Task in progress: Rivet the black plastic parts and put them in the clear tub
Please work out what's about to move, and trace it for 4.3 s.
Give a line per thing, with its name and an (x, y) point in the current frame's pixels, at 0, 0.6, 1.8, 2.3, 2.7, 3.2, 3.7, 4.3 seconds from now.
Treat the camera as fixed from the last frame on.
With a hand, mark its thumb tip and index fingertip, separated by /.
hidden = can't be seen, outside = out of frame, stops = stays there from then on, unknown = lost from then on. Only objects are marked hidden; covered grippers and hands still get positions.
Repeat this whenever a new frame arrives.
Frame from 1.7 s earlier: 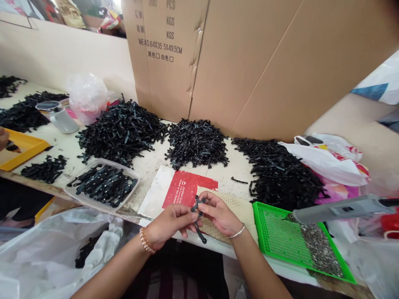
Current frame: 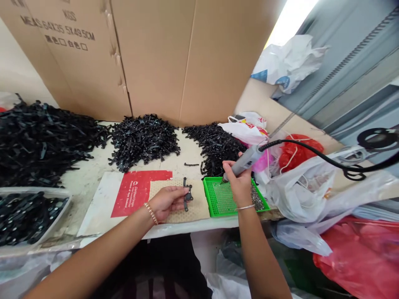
grey corded electric screwdriver: (244, 161) (250, 183) (254, 178) (226, 168) (225, 168) (223, 168) (218, 168) (248, 177)
left hand: (191, 190)/(188, 192) (199, 195)/(195, 194) (202, 200)/(196, 198) stops
right hand: (227, 165)/(241, 154) (231, 183)/(234, 180) (235, 175)/(237, 169) (213, 167)/(215, 164) (212, 168)/(214, 165) (209, 169)/(211, 166) (203, 171)/(205, 170) (230, 176)/(233, 173)

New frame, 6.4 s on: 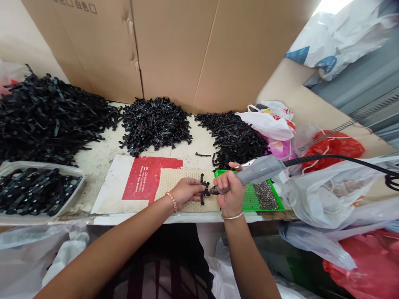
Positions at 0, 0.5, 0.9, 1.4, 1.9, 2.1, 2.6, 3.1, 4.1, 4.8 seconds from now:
grey corded electric screwdriver: (251, 174) (251, 174) (247, 176) (236, 174) (270, 181) (267, 184) (266, 184) (266, 184) (266, 185) (249, 167)
right hand: (229, 171)/(231, 164) (229, 171)/(230, 170) (225, 173)/(227, 171) (213, 178)/(216, 172) (249, 178)/(252, 174) (247, 181)/(250, 177) (245, 181)/(248, 178) (245, 181)/(248, 178) (244, 183)/(247, 181) (229, 165)/(231, 161)

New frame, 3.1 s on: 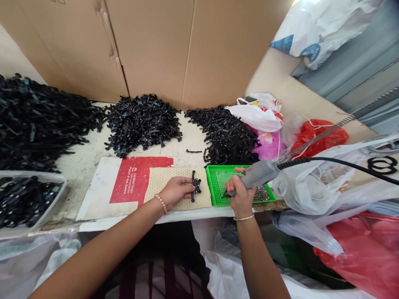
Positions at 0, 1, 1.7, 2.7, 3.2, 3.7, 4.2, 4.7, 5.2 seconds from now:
grey corded electric screwdriver: (254, 176) (254, 178) (236, 161) (235, 163) stops
right hand: (234, 175)/(238, 171) (233, 177)/(236, 175) (215, 160)/(218, 156) (215, 162)/(218, 160) stops

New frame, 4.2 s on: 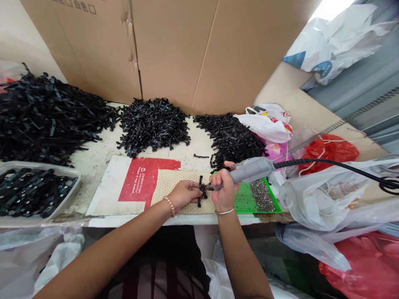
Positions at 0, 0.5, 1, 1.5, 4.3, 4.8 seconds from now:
left hand: (208, 194)/(205, 190) (208, 194)/(205, 190) (208, 194)/(205, 190) (207, 194)/(205, 190) (45, 195)/(39, 184) (35, 176)/(37, 167)

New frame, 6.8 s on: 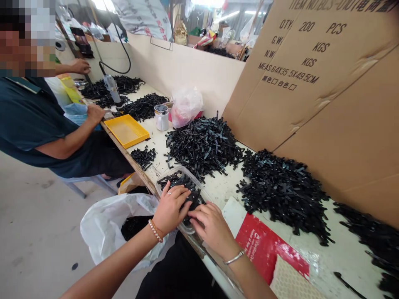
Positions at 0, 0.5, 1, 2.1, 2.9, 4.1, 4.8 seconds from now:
curved black plastic strip: (349, 285) (349, 285) (349, 285) (343, 282) outside (305, 297) (300, 292)
flat black plastic strip: hidden hidden hidden hidden (237, 200) outside outside
left hand: (190, 202)/(193, 194) (191, 203)/(194, 195) (196, 214)/(199, 197) (212, 171)/(212, 174) (240, 186)/(240, 186) outside/(290, 298) outside/(284, 297)
right hand: (193, 219)/(187, 216) (205, 209)/(196, 200) (203, 212)/(195, 208) outside/(353, 287) outside outside outside

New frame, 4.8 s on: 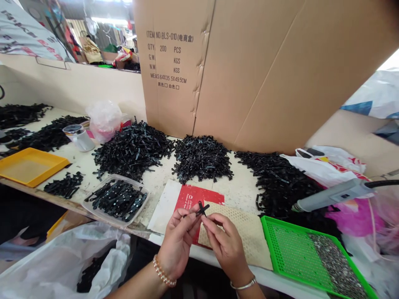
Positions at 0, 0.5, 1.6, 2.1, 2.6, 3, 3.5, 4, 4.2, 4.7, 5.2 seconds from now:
curved black plastic strip: (203, 209) (198, 210) hidden hidden (170, 185) (179, 212) (185, 218) (184, 221) (185, 221) (187, 219) (188, 218)
flat black plastic strip: (201, 208) (197, 211) hidden hidden (168, 218) (186, 233) (185, 240) (184, 243) (186, 243) (191, 246) (191, 248)
left hand: (195, 216)/(187, 216) (194, 215)/(187, 211) (169, 211)/(178, 214) (130, 189)/(149, 180) (167, 211)/(173, 216) (187, 224)/(188, 228) (187, 229)/(186, 231) (183, 225)/(186, 225) (184, 225)/(187, 226) (193, 233)/(194, 240) (193, 231)/(192, 240)
right hand: (211, 230)/(202, 216) (209, 229)/(197, 217) (185, 183)/(180, 181) unknown

